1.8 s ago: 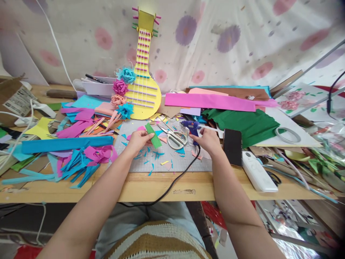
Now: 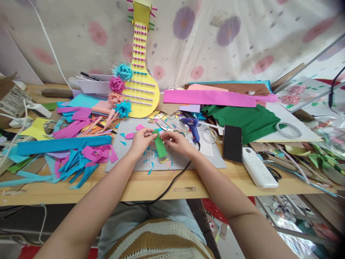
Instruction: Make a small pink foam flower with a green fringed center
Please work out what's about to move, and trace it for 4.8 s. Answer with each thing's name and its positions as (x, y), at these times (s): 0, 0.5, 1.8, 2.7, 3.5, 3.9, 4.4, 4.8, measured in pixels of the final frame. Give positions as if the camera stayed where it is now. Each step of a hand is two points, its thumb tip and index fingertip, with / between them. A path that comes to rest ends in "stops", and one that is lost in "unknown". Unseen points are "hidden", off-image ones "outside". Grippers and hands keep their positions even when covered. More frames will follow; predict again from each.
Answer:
small green strip: (160, 145) (153, 142) (153, 132) (148, 139) stops
white-handled scissors: (169, 129) (169, 129) (167, 140) stops
right hand: (166, 140)/(161, 137) (183, 136)/(183, 138) (162, 150)/(170, 142) (164, 150)/(172, 146) stops

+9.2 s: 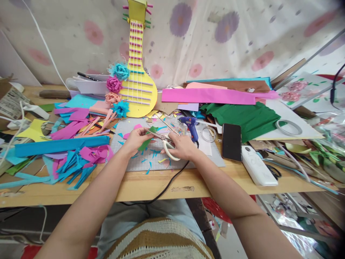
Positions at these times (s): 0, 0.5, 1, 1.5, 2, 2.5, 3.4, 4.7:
small green strip: (147, 140) (147, 140) (147, 140) (147, 140) (147, 139) (147, 139) (151, 132) (150, 133)

